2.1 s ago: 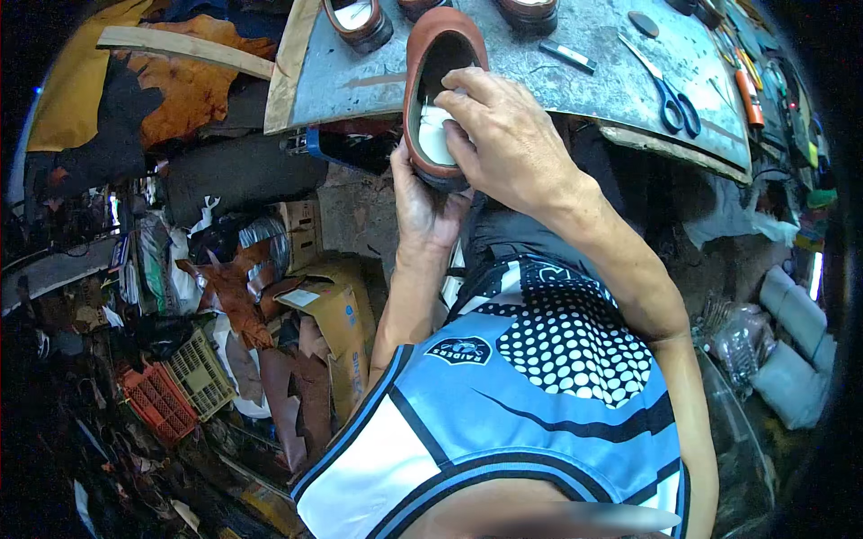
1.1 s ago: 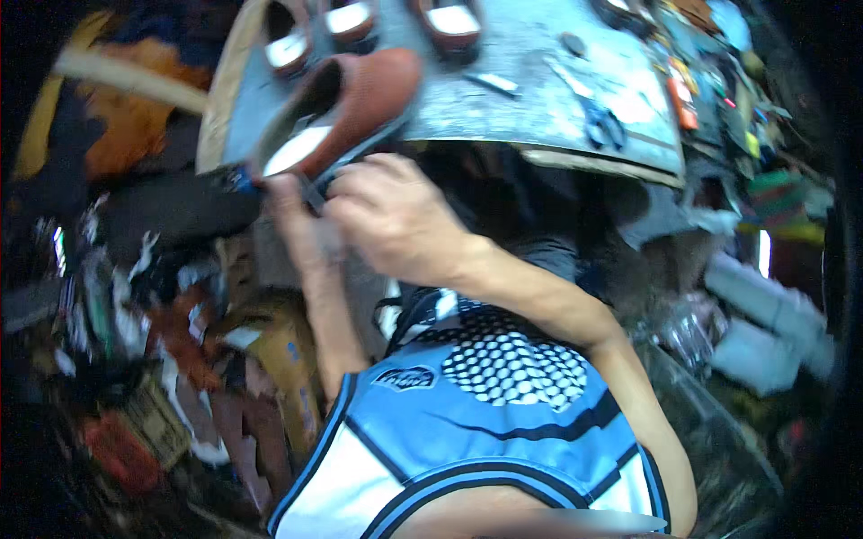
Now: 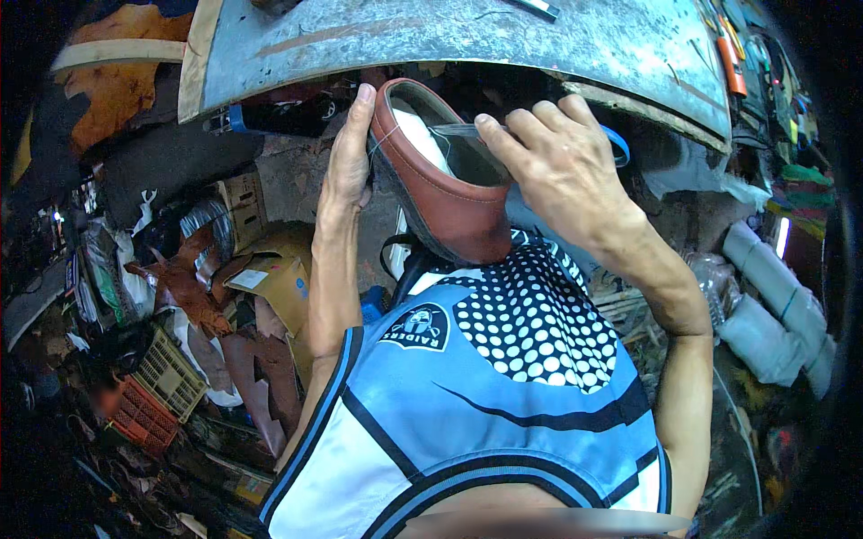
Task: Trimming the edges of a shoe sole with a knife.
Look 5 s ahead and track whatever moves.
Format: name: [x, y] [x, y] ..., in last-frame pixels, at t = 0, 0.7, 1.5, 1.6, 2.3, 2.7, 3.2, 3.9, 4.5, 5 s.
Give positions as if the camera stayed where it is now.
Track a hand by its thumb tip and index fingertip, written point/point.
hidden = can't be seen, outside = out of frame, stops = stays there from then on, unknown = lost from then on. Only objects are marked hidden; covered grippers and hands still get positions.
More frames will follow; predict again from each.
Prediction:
blue-handled scissors: [475, 132] [470, 132] [472, 129] [471, 129] [477, 128] [479, 131] [472, 133] [482, 138] [468, 154] [484, 142]
right hand: [512, 154]/[490, 119] [504, 146]/[480, 118] [503, 151]/[492, 119] [502, 151]/[492, 119] [509, 146]/[485, 121] [509, 151]/[496, 116] [505, 150]/[486, 122] [517, 153]/[501, 117] [505, 164]/[480, 140] [513, 159]/[503, 127]

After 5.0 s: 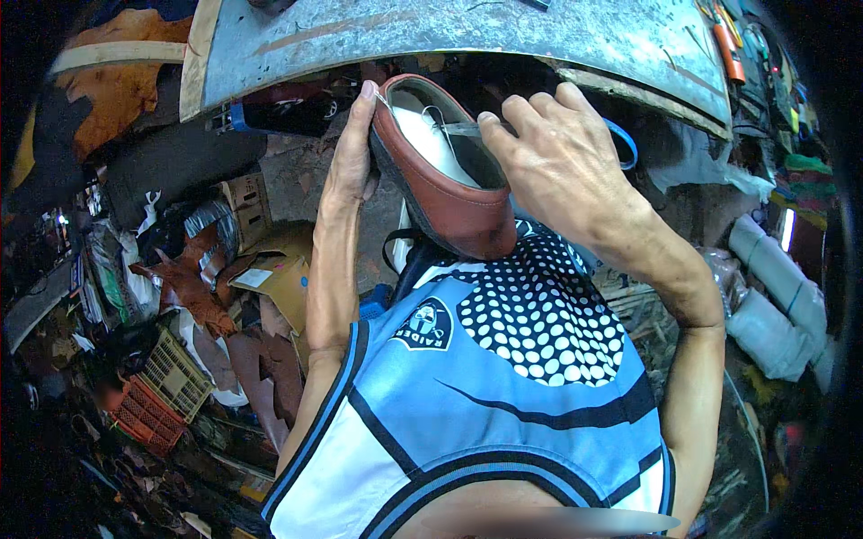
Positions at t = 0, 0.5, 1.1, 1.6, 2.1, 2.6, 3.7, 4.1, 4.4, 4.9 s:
brown leather shoe with black sole: [442, 168] [436, 174] [437, 175] [439, 176] [439, 175] [436, 175] outside outside [569, 3] outside
blue-handled scissors: [477, 129] [473, 130] [476, 135] [480, 136] [481, 132] [476, 137] [572, 1] outside outside [676, 17]
left hand: [363, 81]/[412, 91] [362, 85]/[412, 92] [365, 85]/[417, 94] [368, 84]/[415, 91] [370, 85]/[413, 89] [371, 88]/[414, 92] [261, 1]/outside outside outside [531, 12]/outside
right hand: [509, 149]/[499, 117] [510, 148]/[496, 119] [512, 154]/[500, 127] [519, 159]/[510, 136] [522, 158]/[511, 132] [518, 152]/[502, 130] [571, 51]/outside outside outside outside

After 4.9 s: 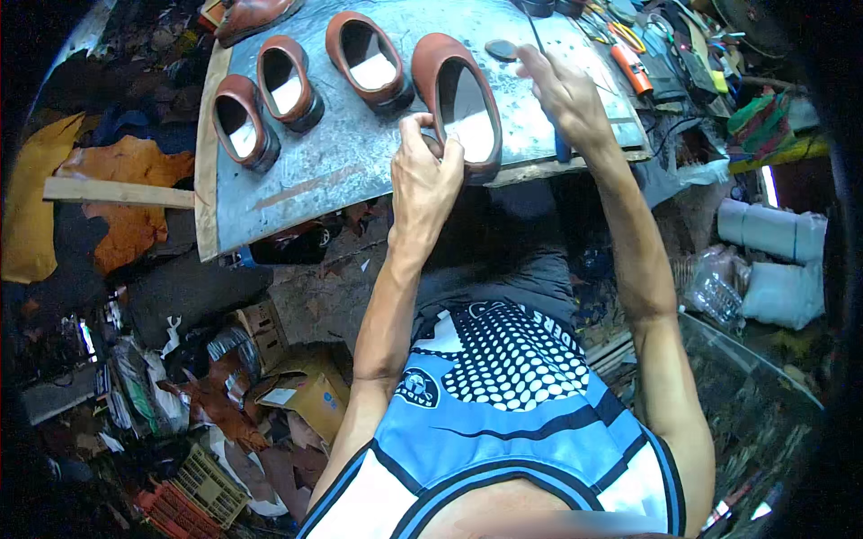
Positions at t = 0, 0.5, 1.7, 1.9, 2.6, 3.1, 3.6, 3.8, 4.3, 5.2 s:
brown leather shoe with black sole: [457, 108] [478, 112] [478, 112] [478, 112] [478, 112] [478, 112] [478, 112] [478, 112] [478, 108] [465, 184]
blue-handled scissors: [550, 81] [514, 89] [526, 95] [528, 96] [619, 139] [566, 145] [604, 109] [572, 98] stops
left hand: [446, 136]/[425, 122] [438, 130]/[416, 101] [458, 113]/[446, 107] [462, 102]/[452, 94] [537, 86]/[524, 77] [542, 82]/[522, 72] [383, 206]/[367, 224] [348, 312]/[339, 313] [451, 188]/[406, 148] [368, 141]/[373, 126]
right hand: [521, 76]/[515, 64] [523, 96]/[515, 79] [486, 75]/[486, 63] [541, 96]/[544, 86] [627, 167]/[616, 132] [576, 180]/[581, 155] [607, 133]/[606, 103] [592, 113]/[587, 96] [554, 127]/[549, 132] [529, 201]/[507, 186]

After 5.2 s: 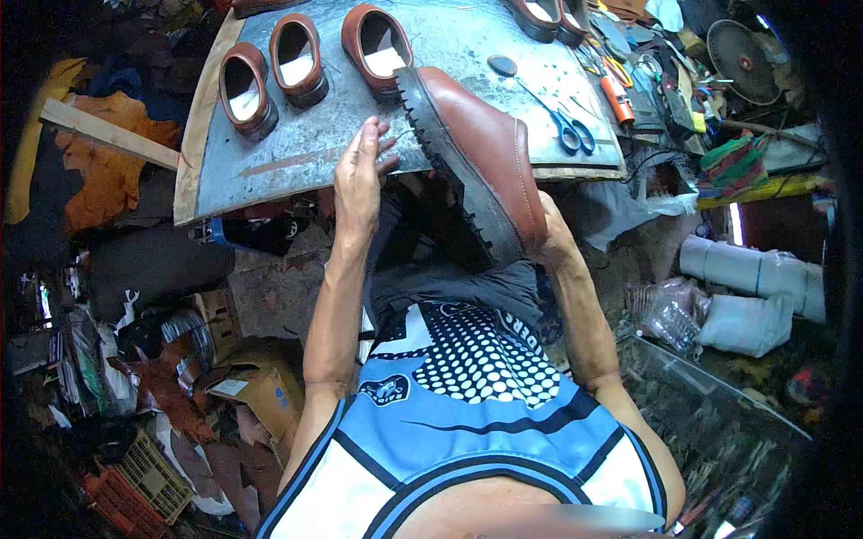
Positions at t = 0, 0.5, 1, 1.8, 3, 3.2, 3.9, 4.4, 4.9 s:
brown leather shoe with black sole: [475, 162] [351, 95] [317, 118] [341, 100] [347, 96] [345, 91] [341, 94] [344, 90] [338, 94]
orange-handled soldering iron: [616, 98] [616, 98] [613, 84] [499, 229] [429, 147] [417, 138] [404, 134] [403, 143] [387, 168]
left hand: [367, 124]/[370, 114] [262, 55]/[257, 55] [242, 76]/[232, 84] [280, 48]/[266, 45] [299, 37]/[280, 31] [298, 41]/[276, 35] [292, 47]/[272, 40] [292, 45]/[276, 37] [284, 51]/[260, 52]
right hand: [511, 204]/[490, 190] [574, 94]/[569, 92] [614, 90]/[623, 77] [523, 245]/[496, 165] [424, 158]/[408, 111] [407, 153]/[396, 106] [390, 145]/[381, 100] [389, 157]/[379, 108] [371, 177]/[374, 130]

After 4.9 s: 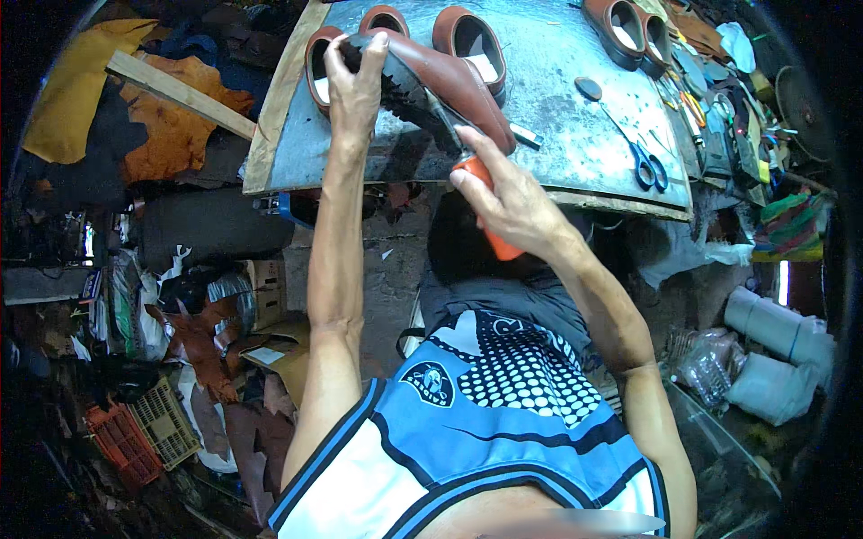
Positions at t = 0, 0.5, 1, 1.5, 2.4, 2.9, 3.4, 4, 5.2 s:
brown leather shoe with black sole: [431, 92] [402, 120] [407, 123] [406, 124] [406, 123] [412, 119] [418, 113] [437, 91] [441, 90]
orange-handled soldering iron: [472, 172] [435, 210] [425, 220] [429, 221] [429, 223] [439, 217] [496, 227] [492, 133] [494, 133]
left hand: [381, 41]/[353, 37] [339, 102]/[299, 106] [341, 119]/[299, 122] [337, 121]/[297, 127] [340, 114]/[296, 121] [366, 118]/[294, 120] [365, 110]/[297, 104] [408, 49]/[362, 26] [419, 50]/[374, 18]
right hand: [456, 179]/[463, 133] [421, 216]/[435, 159] [412, 224]/[424, 166] [414, 225]/[431, 163] [414, 227]/[430, 167] [416, 214]/[427, 195] [476, 217]/[480, 208] [479, 136]/[466, 83] [477, 134]/[474, 81]

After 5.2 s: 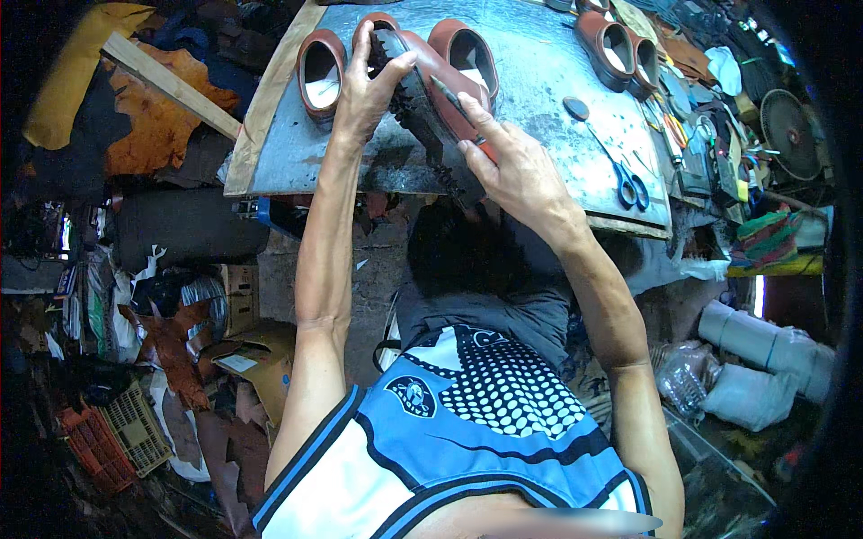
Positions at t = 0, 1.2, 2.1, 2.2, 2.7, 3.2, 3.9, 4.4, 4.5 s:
brown leather shoe with black sole: [431, 102] [430, 99] [437, 111] stops
orange-handled soldering iron: [483, 148] [485, 149] [499, 185] [503, 194] [513, 220] [503, 197] [488, 162] [492, 186] [495, 190]
right hand: [466, 149]/[466, 96] [467, 148]/[470, 100] [488, 187]/[482, 133] [493, 198]/[487, 143] [500, 222]/[500, 168] unknown

